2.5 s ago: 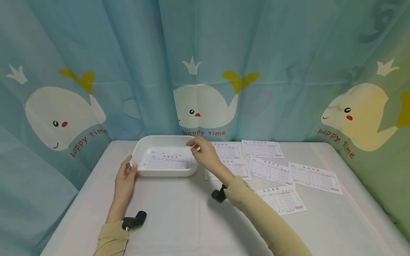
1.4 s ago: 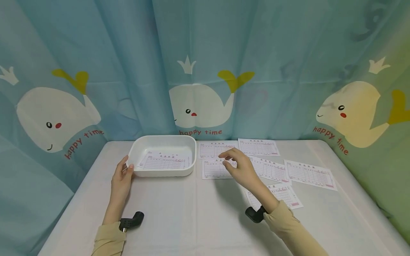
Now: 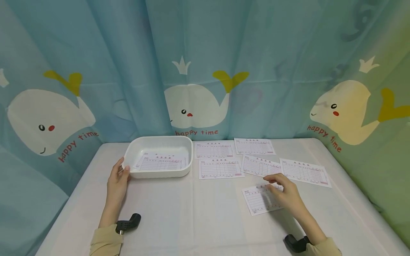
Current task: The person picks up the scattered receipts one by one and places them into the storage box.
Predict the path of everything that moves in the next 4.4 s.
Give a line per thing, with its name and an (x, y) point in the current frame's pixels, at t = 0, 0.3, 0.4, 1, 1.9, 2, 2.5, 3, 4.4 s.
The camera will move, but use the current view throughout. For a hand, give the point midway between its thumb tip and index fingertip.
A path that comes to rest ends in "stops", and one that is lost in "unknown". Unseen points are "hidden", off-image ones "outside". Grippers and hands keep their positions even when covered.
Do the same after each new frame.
white receipt with pink print: (269, 198) (269, 198) (269, 198) (269, 198) (270, 196) (270, 196) (270, 196) (265, 194) (250, 184)
right hand: (267, 183) (274, 184) (275, 184) (271, 186) (271, 187) (271, 187) (276, 184) (274, 182) (260, 172)

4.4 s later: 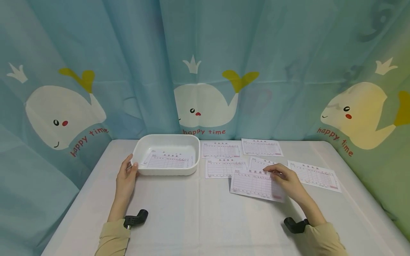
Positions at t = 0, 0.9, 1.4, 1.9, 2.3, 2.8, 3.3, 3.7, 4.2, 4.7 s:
white receipt with pink print: (258, 185) (234, 166) (224, 158) (208, 149) (194, 145) (179, 146) (172, 150) (168, 153) (170, 157) (169, 158)
right hand: (268, 174) (249, 158) (238, 149) (221, 140) (207, 136) (191, 136) (184, 140) (179, 142) (179, 146) (181, 147)

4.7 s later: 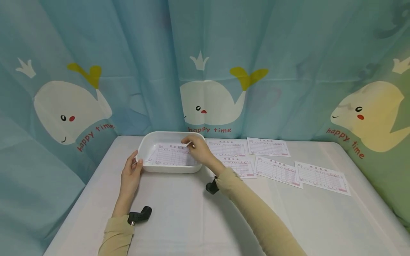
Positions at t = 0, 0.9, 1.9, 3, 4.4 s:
right hand: (186, 145) (203, 149) (241, 157) (288, 164) (329, 168)

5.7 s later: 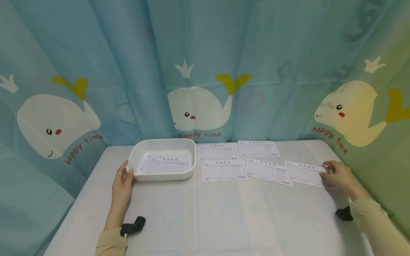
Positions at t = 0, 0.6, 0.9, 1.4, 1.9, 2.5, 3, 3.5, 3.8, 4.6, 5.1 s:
white receipt with pink print: (311, 175) (311, 175) (310, 175) (310, 174) (309, 174) (308, 177) (305, 175) (298, 173) (291, 173) (266, 170) (255, 162)
right hand: (324, 170) (322, 170) (322, 170) (322, 171) (324, 172) (322, 170) (324, 169) (320, 167) (312, 166) (285, 163) (276, 157)

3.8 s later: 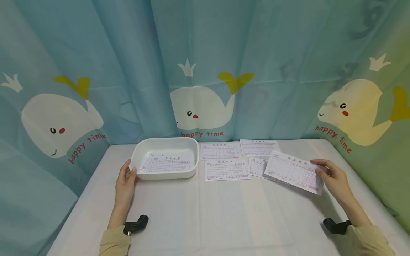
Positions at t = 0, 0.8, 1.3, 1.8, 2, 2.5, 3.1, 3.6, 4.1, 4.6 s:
white receipt with pink print: (294, 172) (269, 170) (258, 161) (240, 156) (233, 154) (216, 150) (187, 150) (177, 150) (170, 156) (169, 157)
right hand: (315, 165) (288, 163) (279, 156) (262, 149) (254, 147) (235, 143) (204, 140) (193, 140) (183, 144) (178, 145)

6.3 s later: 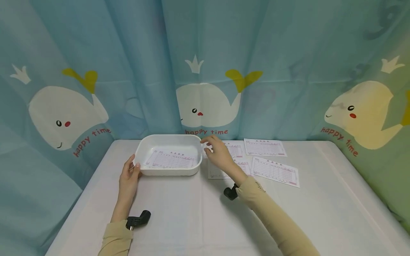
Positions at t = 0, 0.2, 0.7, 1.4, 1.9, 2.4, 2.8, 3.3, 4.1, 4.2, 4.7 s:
right hand: (203, 146) (209, 146) (227, 152) (252, 160) (268, 161) (279, 162) (283, 165) (285, 167) (285, 170) (285, 170) (287, 172)

